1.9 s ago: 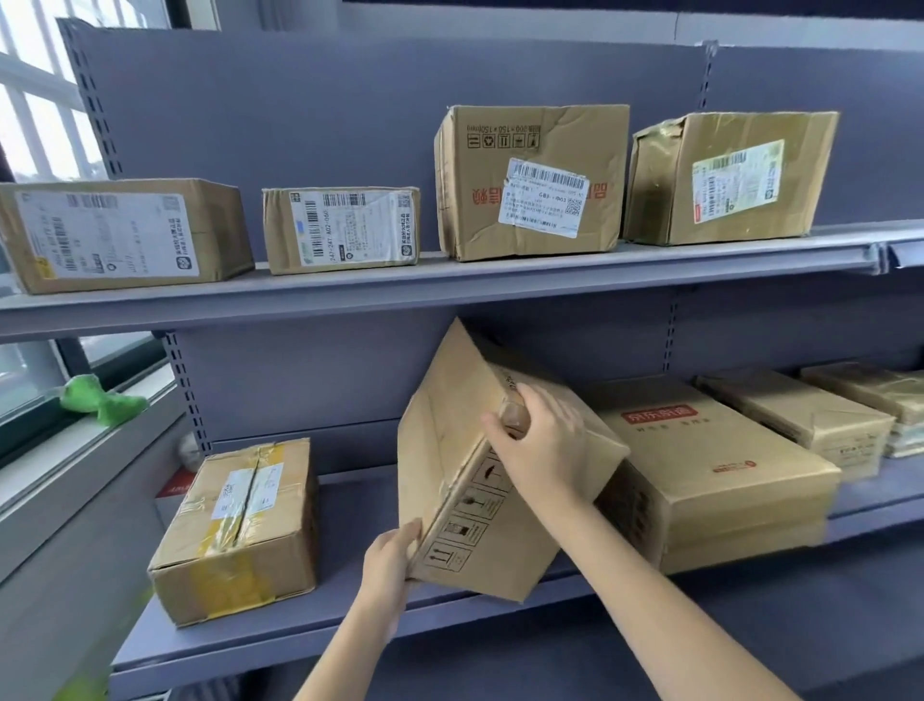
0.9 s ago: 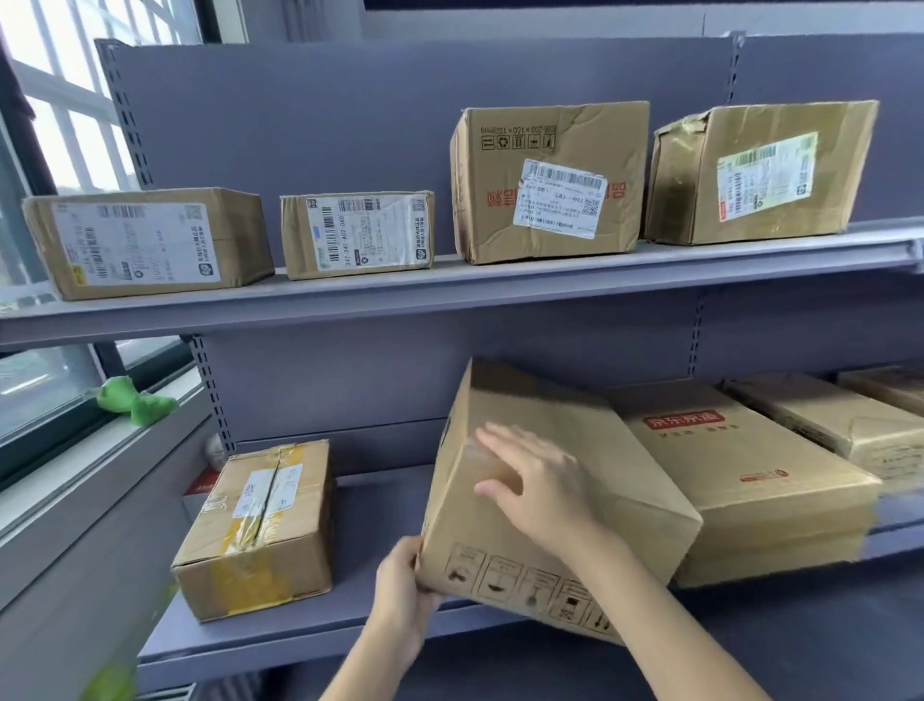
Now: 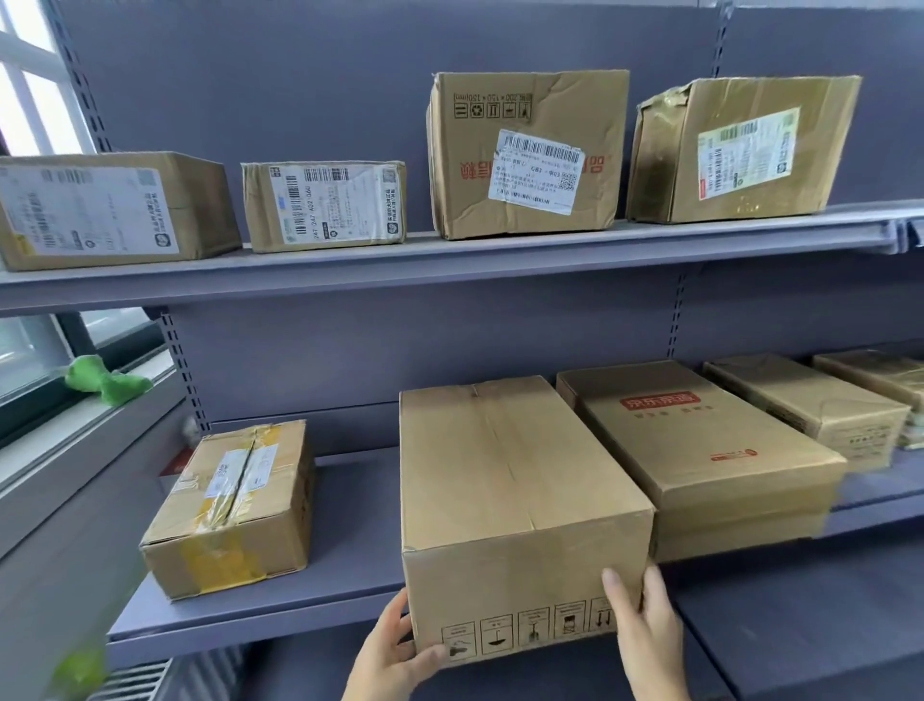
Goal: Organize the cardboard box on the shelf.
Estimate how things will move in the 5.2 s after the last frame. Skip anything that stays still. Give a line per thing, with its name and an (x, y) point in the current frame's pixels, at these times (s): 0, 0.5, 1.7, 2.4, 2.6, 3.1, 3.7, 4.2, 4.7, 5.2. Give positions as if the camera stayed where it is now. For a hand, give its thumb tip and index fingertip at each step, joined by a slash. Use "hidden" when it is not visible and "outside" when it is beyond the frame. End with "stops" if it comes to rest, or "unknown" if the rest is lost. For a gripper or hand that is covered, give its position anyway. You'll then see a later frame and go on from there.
large PICO cardboard box: (517, 513) (493, 517) (444, 426) (432, 443) (432, 453) (451, 484) (461, 562) (473, 552) (463, 520) (477, 481)
left hand: (452, 650)/(425, 586) (416, 621)/(388, 572) (419, 436)/(392, 387) (471, 511)/(388, 416) (439, 539)/(379, 441) (383, 554)/(367, 459) (548, 523)/(528, 452) (415, 610)/(334, 468) (348, 548)/(307, 510) (387, 547)/(374, 501)
right hand: (601, 568)/(613, 551) (602, 555)/(618, 523) (551, 423)/(575, 387) (514, 477)/(519, 435) (523, 508)/(521, 454) (587, 558)/(556, 493) (638, 586)/(591, 566) (657, 573)/(627, 546) (582, 557)/(579, 520) (573, 515)/(568, 487)

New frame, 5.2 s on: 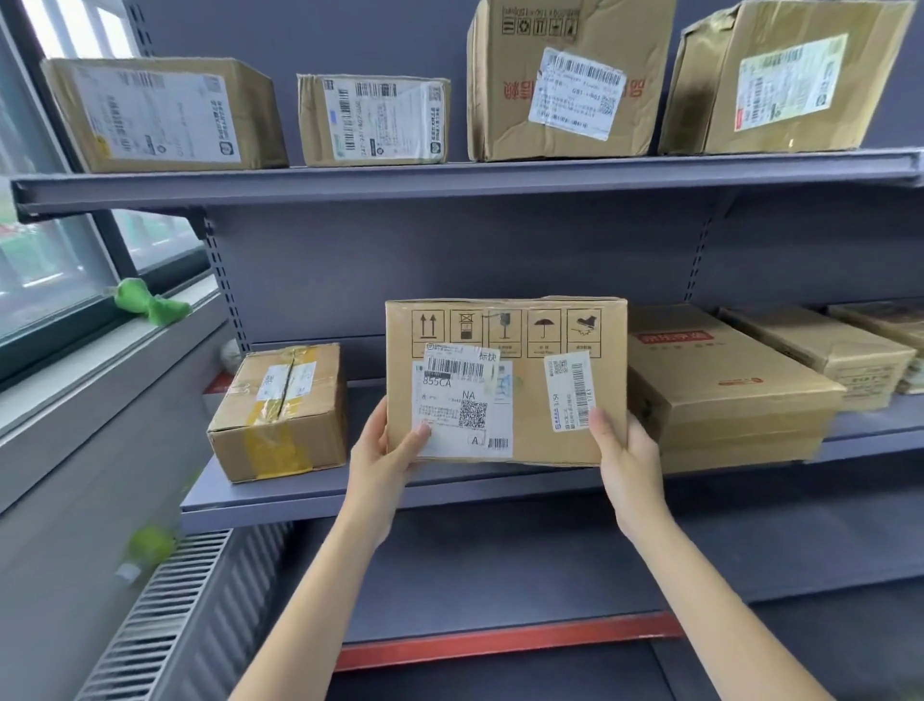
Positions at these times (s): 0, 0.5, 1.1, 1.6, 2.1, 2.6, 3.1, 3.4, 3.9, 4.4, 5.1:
large PICO cardboard box: (507, 382) (481, 379) (471, 384) (470, 383) (471, 386) (463, 387) stops
flat cardboard box with red logo: (725, 383) (725, 383) (725, 383) (725, 383) (725, 383) (725, 383) (725, 383) (725, 383) (722, 368) (729, 370) (738, 413)
left hand: (428, 431)/(416, 394) (400, 423)/(391, 392) (441, 418)/(424, 367) (357, 383)/(338, 371) (322, 411)/(306, 411) (368, 406)/(357, 383) (633, 488)/(629, 445) (667, 446)/(627, 409) (691, 469)/(666, 451) (736, 422)/(667, 397) (732, 483)/(710, 459)
right hand: (593, 406)/(588, 391) (560, 396)/(560, 390) (516, 410)/(532, 355) (519, 412)/(532, 359) (520, 412)/(534, 358) (609, 424)/(623, 381) (790, 480)/(789, 465) (792, 426)/(842, 413) (809, 382)/(839, 322) (791, 405)/(809, 332) (760, 486)/(755, 448)

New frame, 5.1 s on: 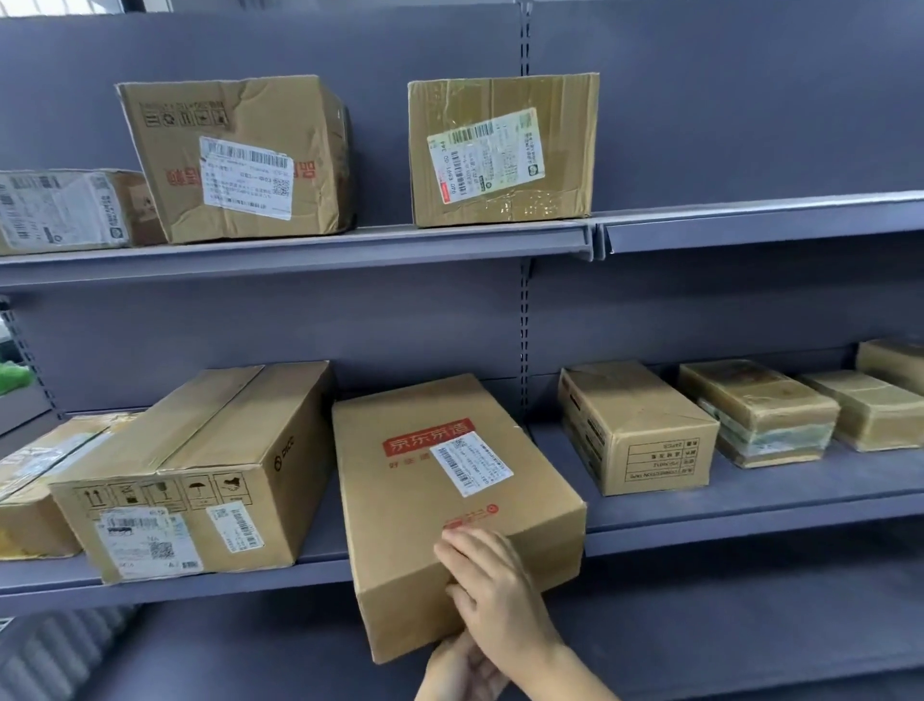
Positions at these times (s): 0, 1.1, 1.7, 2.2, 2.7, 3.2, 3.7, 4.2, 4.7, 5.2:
flat cardboard box with red logo: (452, 506) (467, 487) (465, 490) (461, 493) (440, 473) (434, 466) stops
oblong cardboard box with printed table and slanted label: (637, 425) (637, 425) (637, 425) (637, 425) (637, 425) (637, 425) (637, 425) (637, 425) (623, 425) (646, 391)
left hand: (421, 593)/(419, 560) (379, 514)/(372, 515) (395, 567)/(351, 570) (429, 568)/(376, 586) (426, 484)/(373, 552) (437, 481)/(396, 561) (579, 568)/(579, 570) (634, 507)/(637, 501) (627, 466)/(610, 447) (635, 380)/(630, 352)
right hand: (447, 599)/(434, 553) (549, 517)/(569, 476) (543, 575)/(550, 551) (549, 577)/(548, 546) (507, 542)/(525, 510) (587, 575)/(588, 548) (685, 578)/(675, 558) (759, 531)/(751, 504) (699, 471)/(693, 435) (758, 386)/(739, 359)

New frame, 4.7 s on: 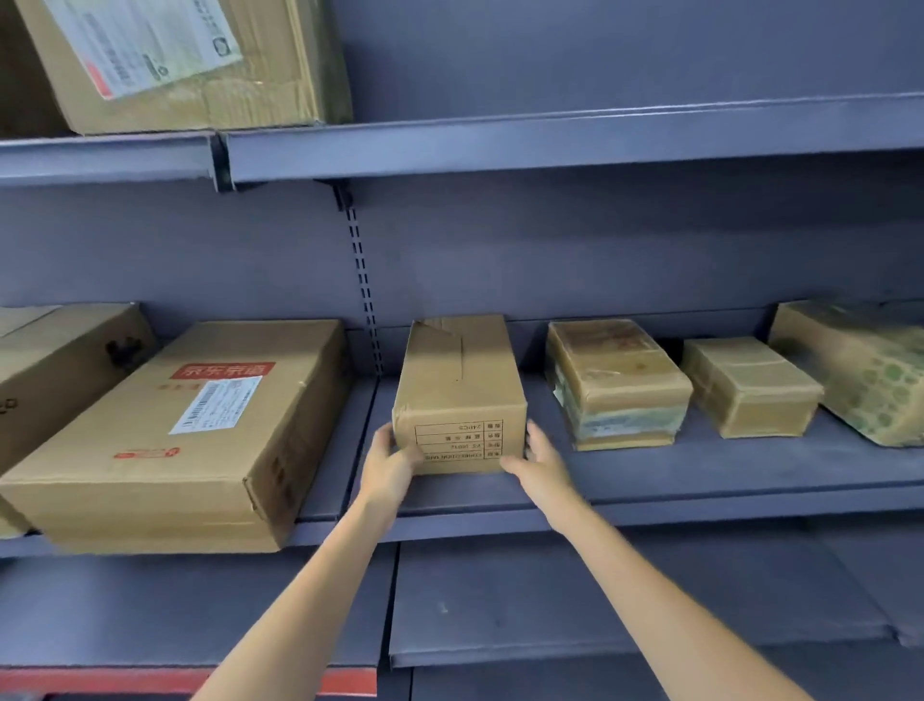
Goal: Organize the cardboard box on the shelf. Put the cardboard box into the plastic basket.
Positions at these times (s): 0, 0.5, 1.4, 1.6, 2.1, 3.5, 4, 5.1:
oblong cardboard box with printed table and slanted label: (459, 393) (434, 367) (440, 438) (438, 449) (406, 503) outside outside outside
left hand: (417, 448)/(410, 424) (350, 361)/(356, 323) (374, 437)/(382, 434) (371, 450)/(383, 439) (347, 579)/(342, 520) outside outside outside
right hand: (499, 458)/(514, 413) (517, 374)/(516, 335) (504, 446)/(490, 429) (503, 458)/(482, 440) (490, 606)/(485, 533) outside outside outside

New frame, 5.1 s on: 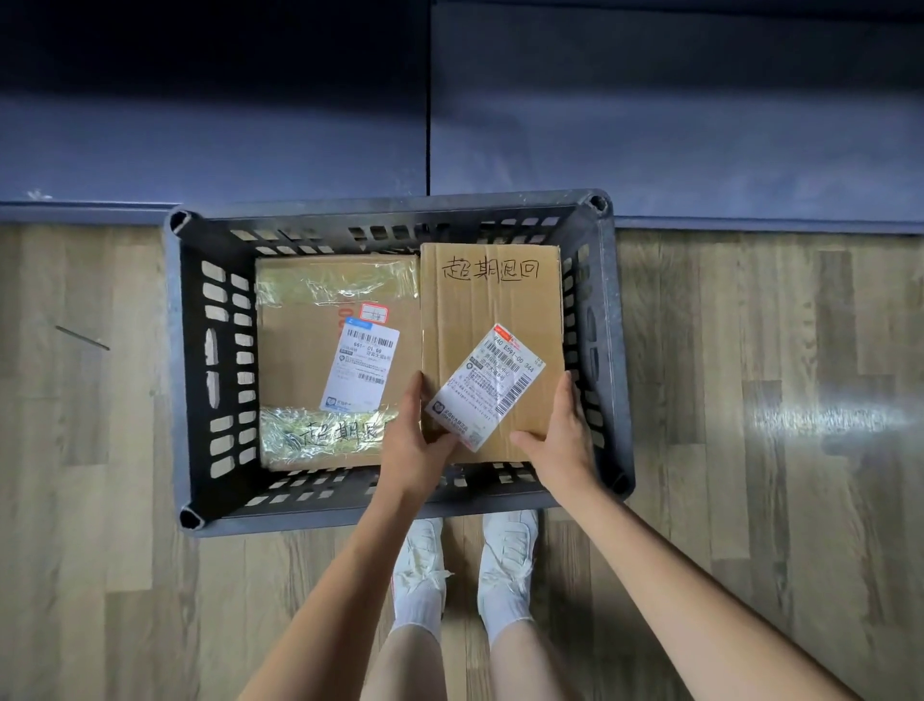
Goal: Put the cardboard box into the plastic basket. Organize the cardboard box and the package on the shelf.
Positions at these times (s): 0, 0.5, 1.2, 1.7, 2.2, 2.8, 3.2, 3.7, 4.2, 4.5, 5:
left hand: (451, 438)/(428, 385) (465, 434)/(433, 379) (466, 420)/(416, 354) unknown
right hand: (512, 432)/(569, 368) (515, 432)/(568, 367) (525, 421)/(569, 348) unknown

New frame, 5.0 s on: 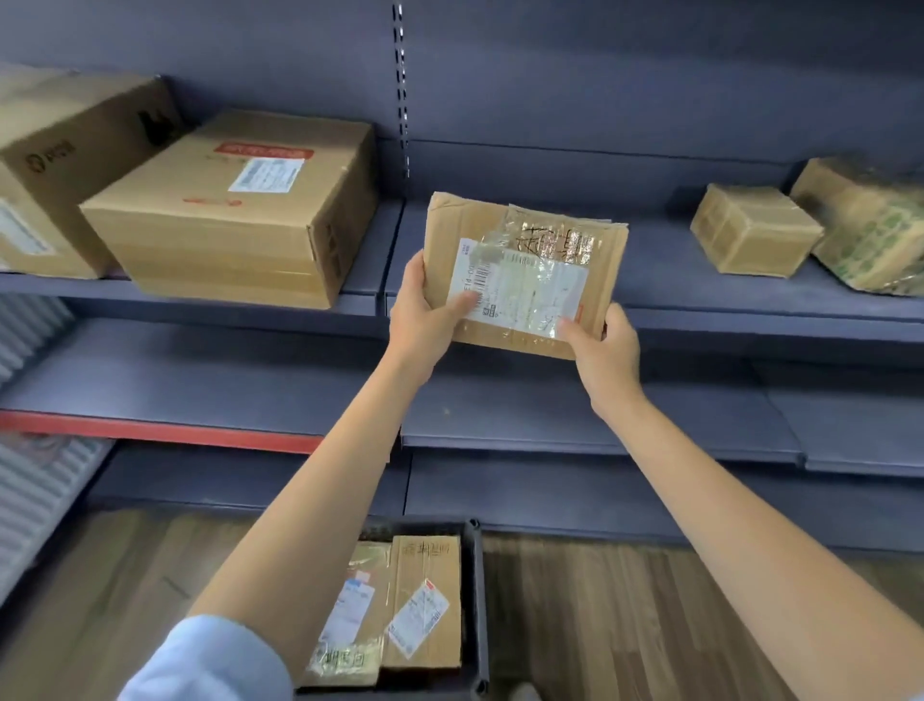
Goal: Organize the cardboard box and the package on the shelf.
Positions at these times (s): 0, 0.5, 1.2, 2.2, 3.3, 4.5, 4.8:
small taped cardboard box with white label: (523, 276) (357, 407) (327, 585) (343, 565) (340, 560) hidden hidden
left hand: (474, 291)/(445, 254) (286, 417)/(267, 377) (290, 594)/(274, 569) (324, 586)/(311, 559) (316, 586)/(309, 551) (497, 397)/(519, 358) (641, 347)/(645, 308)
right hand: (559, 319)/(571, 304) (377, 439)/(388, 443) (347, 599)/(370, 590) (364, 579)/(390, 551) (358, 585)/(385, 551) (584, 428)/(627, 394) (777, 377)/(819, 340)

